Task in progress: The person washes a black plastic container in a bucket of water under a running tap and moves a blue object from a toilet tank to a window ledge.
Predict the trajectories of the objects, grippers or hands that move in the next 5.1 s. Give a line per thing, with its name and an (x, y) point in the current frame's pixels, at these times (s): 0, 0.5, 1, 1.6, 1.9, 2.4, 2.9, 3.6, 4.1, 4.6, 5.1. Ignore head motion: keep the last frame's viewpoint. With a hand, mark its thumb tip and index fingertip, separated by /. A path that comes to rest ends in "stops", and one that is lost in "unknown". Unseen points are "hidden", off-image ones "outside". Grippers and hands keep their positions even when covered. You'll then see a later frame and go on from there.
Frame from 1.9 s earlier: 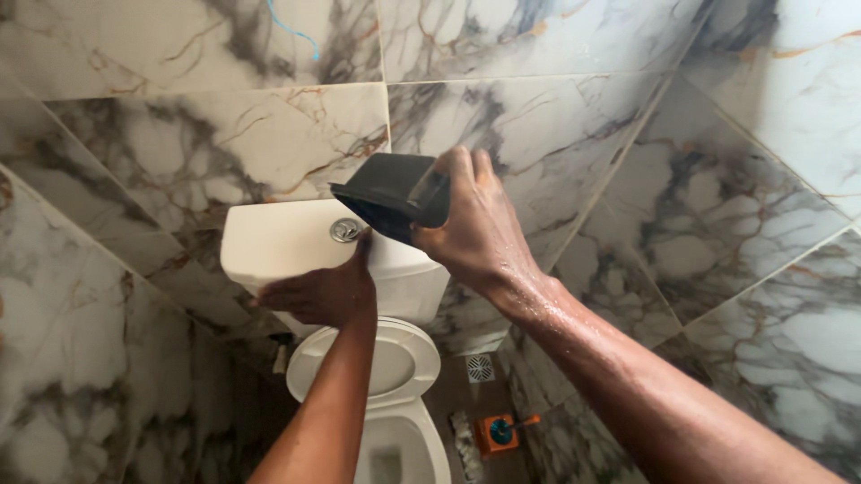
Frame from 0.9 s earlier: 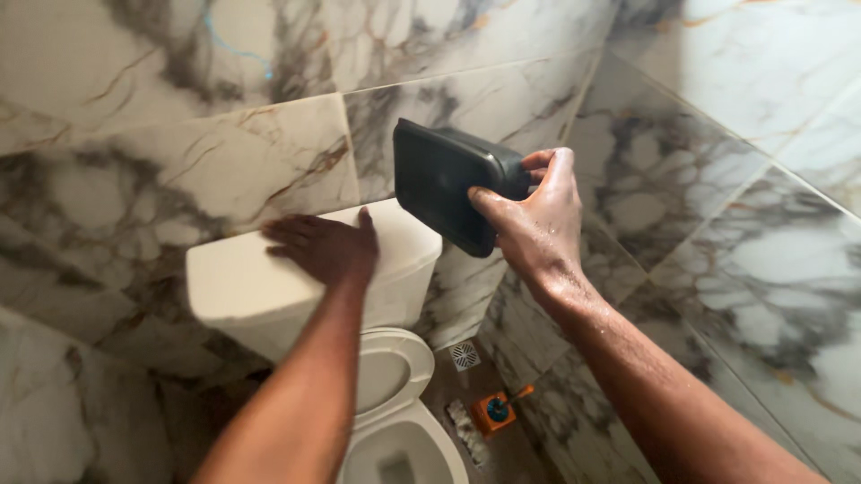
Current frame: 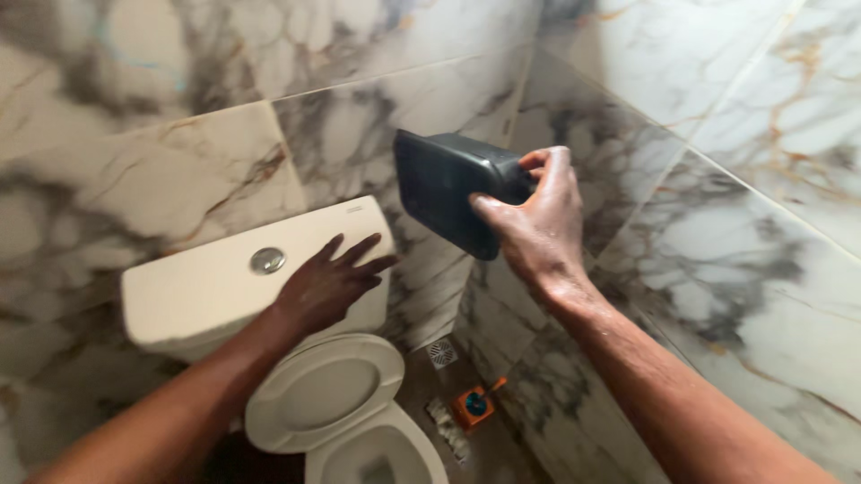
black plastic container: (455, 188) (333, 211) (263, 282) (494, 438) outside outside outside outside outside outside outside
left hand: (344, 292)/(380, 280) (256, 329)/(218, 270) (180, 251)/(225, 242) (451, 408)/(460, 367) outside outside outside outside outside outside outside
right hand: (479, 198)/(530, 166) (356, 217)/(405, 172) (314, 290)/(348, 255) (542, 451)/(571, 409) outside outside outside outside outside outside outside

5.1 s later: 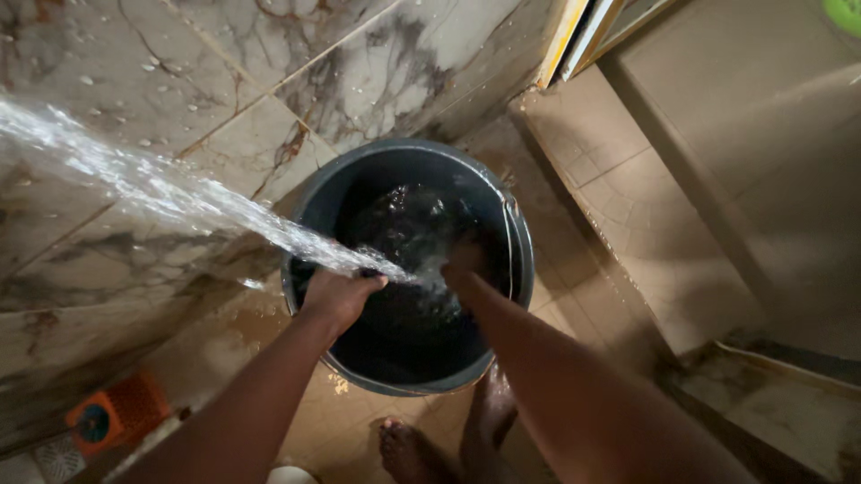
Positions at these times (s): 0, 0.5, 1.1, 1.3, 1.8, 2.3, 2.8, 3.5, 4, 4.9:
black plastic container: (417, 262) (383, 270) (359, 271) (320, 354) hidden hidden hidden hidden hidden hidden
left hand: (384, 284)/(359, 275) (365, 296)/(311, 254) (298, 323)/(304, 282) (247, 408)/(277, 356) unknown
right hand: (442, 247)/(466, 236) (412, 270)/(416, 260) (404, 276)/(406, 208) (381, 391)/(390, 297) unknown

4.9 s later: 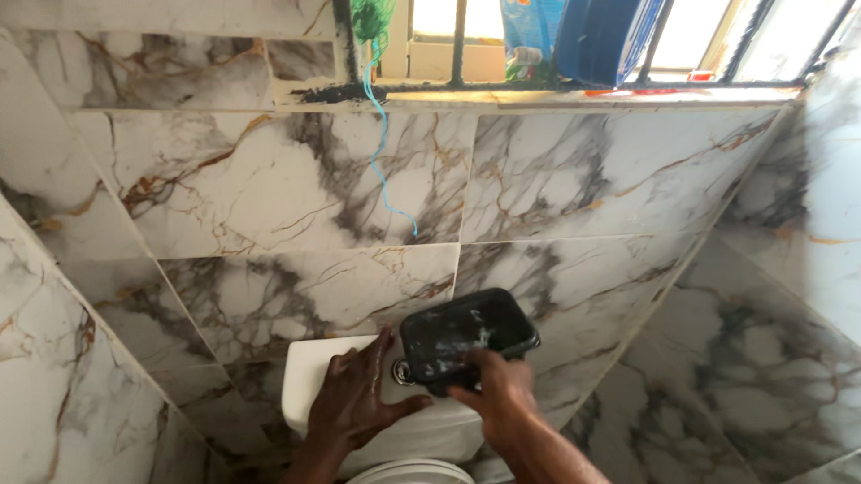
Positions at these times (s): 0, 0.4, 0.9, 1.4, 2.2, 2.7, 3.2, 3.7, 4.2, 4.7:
black plastic container: (467, 339) (475, 342) (486, 343) (475, 341) (480, 331) (502, 338) (565, 334) (472, 307) (401, 302) (399, 311)
left hand: (428, 402)/(384, 326) (419, 387)/(405, 344) (410, 380)/(399, 343) (406, 382)/(396, 348) (409, 396)/(404, 358) (410, 398)/(399, 359) (435, 397)/(404, 339) (408, 383)/(387, 354) (372, 363)/(369, 346) (412, 399)/(398, 356)
right hand: (470, 354)/(466, 362) (476, 359)/(471, 381) (496, 340)/(496, 340) (480, 335)/(490, 340) (497, 338)/(500, 358) (502, 347)/(521, 349) (545, 336)/(573, 341) (447, 317)/(475, 314) (381, 324)/(409, 318) (428, 346)/(433, 335)

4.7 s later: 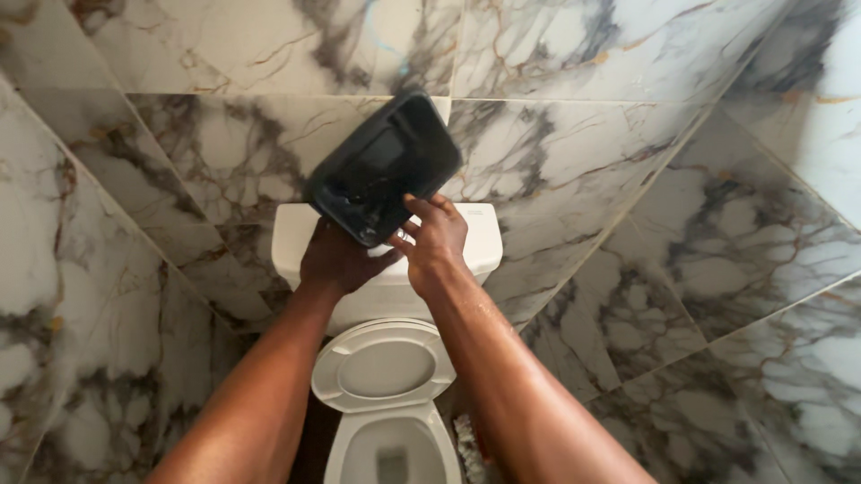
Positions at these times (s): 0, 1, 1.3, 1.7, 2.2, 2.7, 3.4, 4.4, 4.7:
black plastic container: (383, 167) (420, 185) (421, 225) (454, 268) (517, 377) outside outside outside outside
left hand: (396, 255)/(384, 218) (391, 244)/(376, 217) (383, 247)/(374, 216) (391, 254)/(392, 230) (466, 321)/(473, 337) outside outside outside outside
right hand: (412, 202)/(417, 194) (420, 207)/(419, 221) (446, 240)/(444, 253) (472, 304)/(467, 310) (546, 418)/(562, 406) outside outside outside outside

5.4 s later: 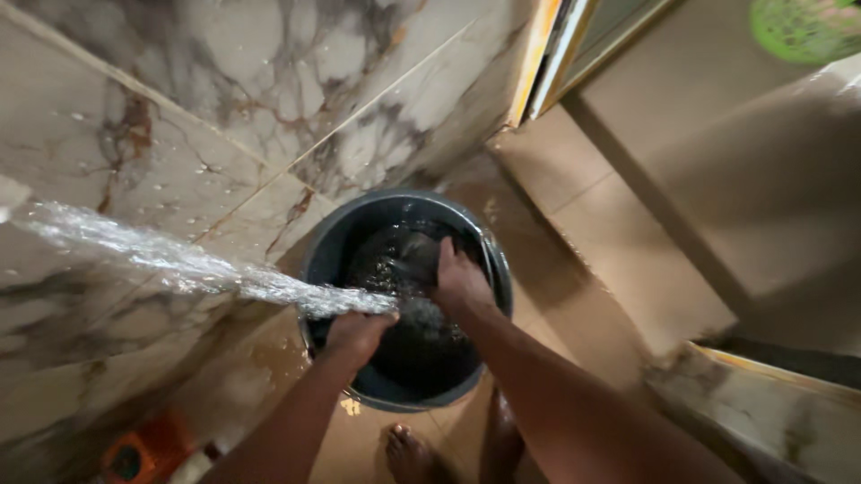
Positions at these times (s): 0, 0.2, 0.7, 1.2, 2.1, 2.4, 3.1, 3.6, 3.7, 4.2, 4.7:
black plastic container: (414, 280) (413, 280) (412, 296) (386, 311) (298, 439) outside hidden hidden hidden hidden hidden
left hand: (394, 317)/(373, 311) (401, 314)/(382, 309) (386, 310)/(363, 299) (357, 301)/(329, 293) (250, 476)/(267, 428) outside unknown
right hand: (427, 290)/(449, 240) (428, 281)/(440, 238) (433, 290)/(444, 291) (411, 317)/(411, 300) outside/(349, 423) outside unknown

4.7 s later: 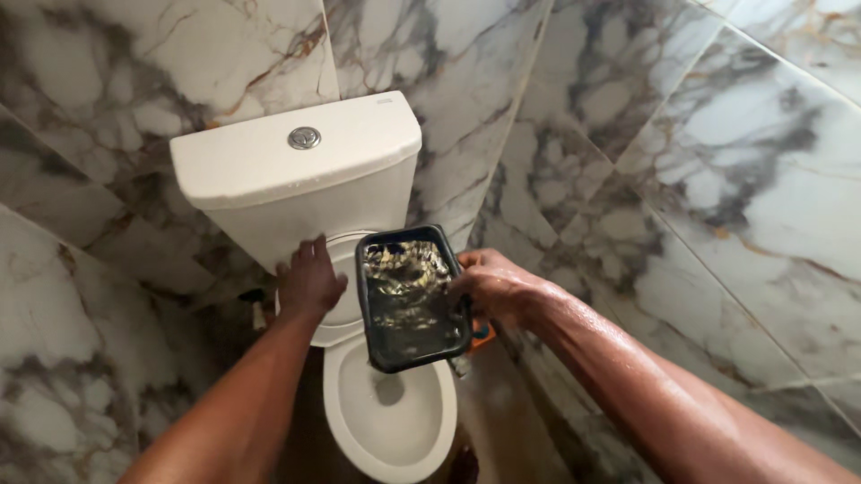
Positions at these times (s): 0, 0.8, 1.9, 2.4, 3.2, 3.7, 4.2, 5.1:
black plastic container: (413, 297) (397, 268) (386, 280) (406, 312) (405, 342) (409, 334) (378, 334) (356, 380)
white toilet seat: (343, 289) (328, 289) (315, 294) (348, 287) stops
left hand: (347, 283)/(320, 240) (348, 271)/(339, 244) (346, 301)/(340, 293) (311, 274)/(312, 262) (321, 322)/(295, 312) (353, 336)/(358, 336) (310, 355)/(309, 354) (301, 390)/(309, 396)
right hand: (450, 293)/(442, 288) (423, 254)/(416, 254) (420, 269)/(407, 263) (433, 308)/(425, 302) (433, 339)/(430, 327) (432, 325)/(431, 329) (404, 328)/(404, 327) (375, 367)/(368, 364)

